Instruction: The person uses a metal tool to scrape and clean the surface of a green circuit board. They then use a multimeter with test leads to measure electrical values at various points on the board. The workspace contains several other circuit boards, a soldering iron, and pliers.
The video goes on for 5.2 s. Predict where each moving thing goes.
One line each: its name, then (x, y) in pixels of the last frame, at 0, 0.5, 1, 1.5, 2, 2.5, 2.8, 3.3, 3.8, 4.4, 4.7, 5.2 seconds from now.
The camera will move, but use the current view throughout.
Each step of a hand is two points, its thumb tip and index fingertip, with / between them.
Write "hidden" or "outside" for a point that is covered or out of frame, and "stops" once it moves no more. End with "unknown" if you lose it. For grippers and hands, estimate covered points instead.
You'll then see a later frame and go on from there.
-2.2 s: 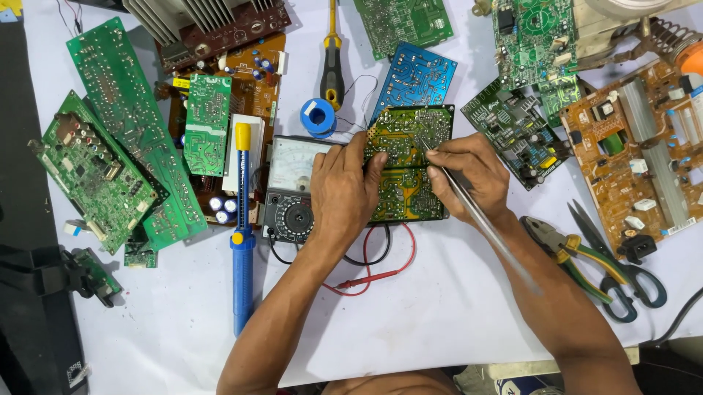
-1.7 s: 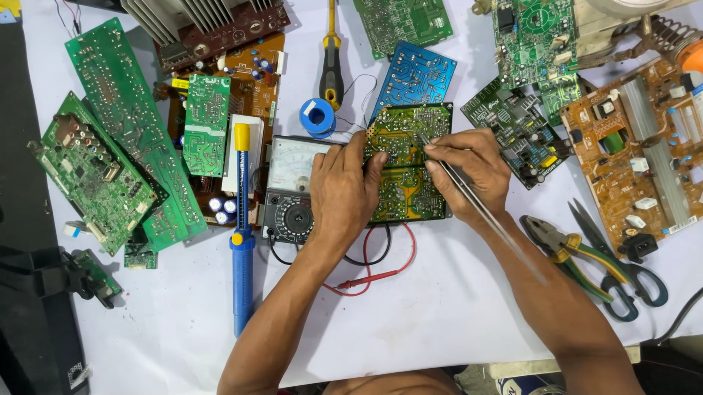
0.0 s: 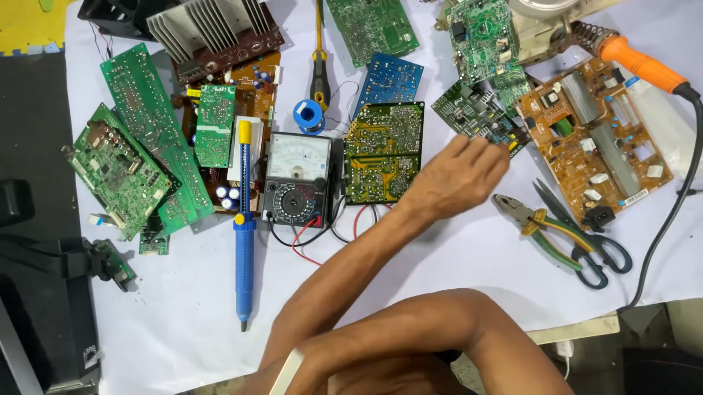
green and yellow circuit board: (383, 153) (383, 153) (383, 153) (388, 146) (392, 141) (391, 140) (391, 140) (392, 140) (393, 140) (390, 155) (393, 171) (392, 158)
long metal tweezers: hidden hidden (312, 345) (438, 178) (406, 217) (417, 227) (415, 226) (479, 174) (488, 162) (485, 157) (500, 146) (498, 151)
black test lead with probe: (338, 237) (338, 237) (338, 237) (338, 237) (362, 205) (385, 219) (346, 212) (362, 170) (339, 157) (335, 160) (340, 171) (335, 131)
left hand: (492, 161)/(497, 155) (497, 176)/(503, 177) (467, 207)/(475, 204) (337, 212)/(332, 191) (329, 239)/(333, 218) (363, 218)/(364, 186) (381, 198)/(378, 165) (395, 144)/(391, 131) (381, 134)/(378, 121) (379, 141)/(373, 134) (384, 151)/(381, 141) (383, 115)/(382, 109)

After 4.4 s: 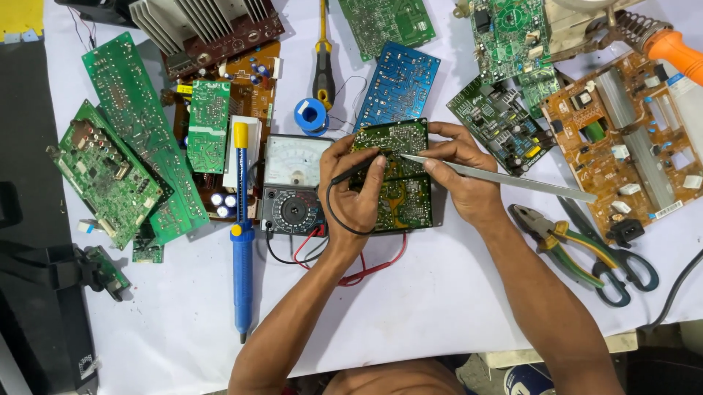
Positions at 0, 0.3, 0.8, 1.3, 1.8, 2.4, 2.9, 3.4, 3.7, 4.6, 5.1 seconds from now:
green and yellow circuit board: (393, 176) (397, 191) (396, 179) (391, 174) stops
long metal tweezers: (499, 178) (515, 164) (513, 170) (499, 156) (495, 180) (499, 180) (506, 178) (507, 170) (508, 172) (520, 166) (517, 163)
black test lead with probe: (333, 182) (338, 195) (335, 154) (345, 179) (349, 189) (342, 184) (349, 190) (344, 191) (344, 191) (359, 193) (360, 194)
left hand: (381, 161)/(375, 152) (387, 172)/(384, 160) (386, 134)/(384, 126) (385, 151)/(380, 140) (384, 163)/(380, 152) (382, 163)/(381, 155) (382, 163)/(382, 152) (386, 165)/(385, 155) (386, 166)/(384, 156) (395, 164)/(392, 149) (398, 167)/(395, 157)
right hand: (426, 162)/(424, 154) (432, 168)/(433, 164) (431, 156)/(431, 156) (418, 145)/(417, 139) (424, 156)/(422, 145) (425, 160)/(422, 154) (431, 157)/(427, 151) (430, 160)/(429, 155) (429, 161)/(428, 157) (447, 139)/(445, 140) (441, 144)/(440, 146)

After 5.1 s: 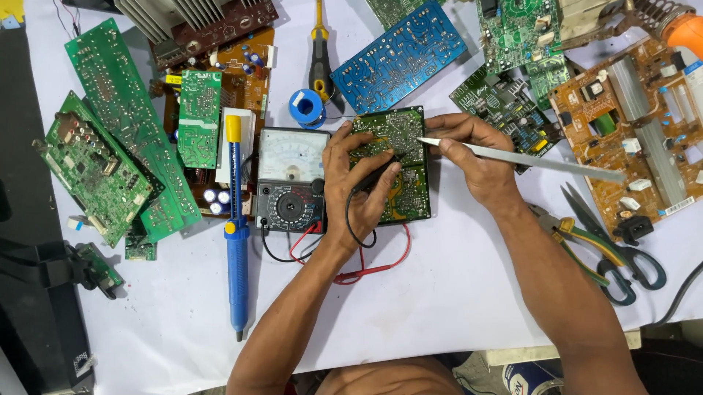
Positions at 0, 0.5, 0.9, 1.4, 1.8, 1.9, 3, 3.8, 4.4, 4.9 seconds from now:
green and yellow circuit board: (390, 166) (389, 165) (390, 165) (391, 165) (390, 165) (390, 163) (394, 170) (397, 177) stops
long metal tweezers: (521, 159) (523, 157) (517, 162) (522, 159) (517, 159) (514, 162) (509, 169) (511, 168) (496, 174) (496, 177)
black test lead with probe: (354, 192) (347, 190) (356, 185) (362, 188) (360, 188) (359, 187) (349, 180) (359, 180) (363, 186) (360, 164)
left hand: (395, 163)/(392, 152) (387, 161)/(386, 152) (393, 155)/(389, 139) (401, 156)/(396, 140) (397, 154)/(393, 138) (395, 153)/(392, 135) (391, 149)/(386, 130) (395, 152)/(388, 136) (396, 158)/(397, 142) (391, 139)/(391, 125)
right hand: (441, 138)/(440, 140) (438, 148)/(438, 149) (441, 138)/(440, 134) (440, 136)/(439, 137) (438, 134)/(436, 132) (435, 138)/(435, 132) (438, 138)/(436, 132) (431, 138)/(430, 137) (418, 149)/(417, 140) (422, 141)/(423, 133)

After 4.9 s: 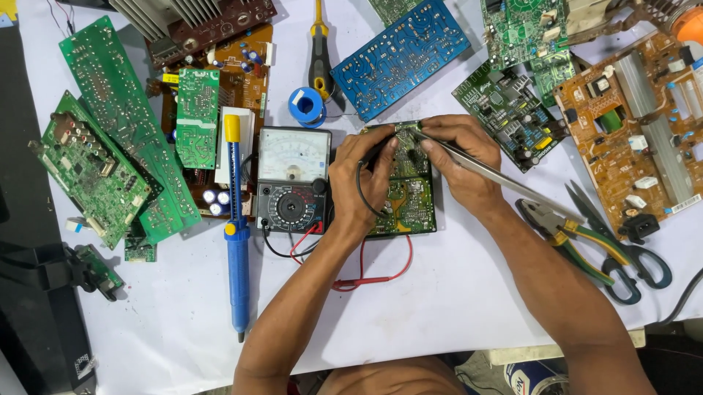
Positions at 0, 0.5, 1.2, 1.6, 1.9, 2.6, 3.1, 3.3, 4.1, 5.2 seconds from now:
long metal tweezers: (499, 177) (501, 175) (516, 158) (513, 159) (520, 158) (526, 157) (527, 160) (525, 161) (529, 156) (530, 141)
black test lead with probe: (360, 165) (357, 165) (360, 170) (361, 169) (360, 173) (365, 178) (365, 182) (364, 181) (363, 182) (360, 185)
left hand: (392, 138)/(392, 124) (396, 140)/(397, 130) (396, 141)/(396, 135) (395, 139)/(397, 132) (398, 143)/(399, 137) (404, 151)/(405, 145) (402, 152)/(402, 147) (403, 154)/(404, 149) (404, 155)/(404, 150) (399, 160)/(399, 158)
right hand: (423, 140)/(424, 132) (428, 138)/(428, 134) (429, 136)/(427, 135) (430, 136)/(428, 136) (436, 134)/(432, 131) (439, 135)/(437, 139) (437, 141)/(437, 139) (437, 140)/(436, 139) (435, 147)/(435, 145) (435, 152)/(434, 153)

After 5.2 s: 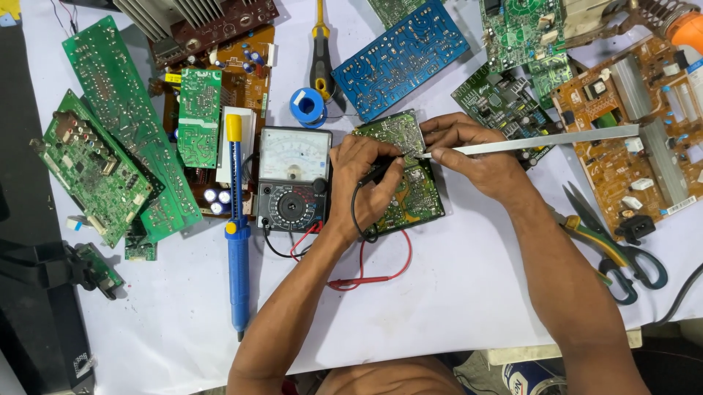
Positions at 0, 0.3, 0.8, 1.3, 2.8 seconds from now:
long metal tweezers: (528, 143) (528, 146) (528, 151) (518, 153) (524, 144)

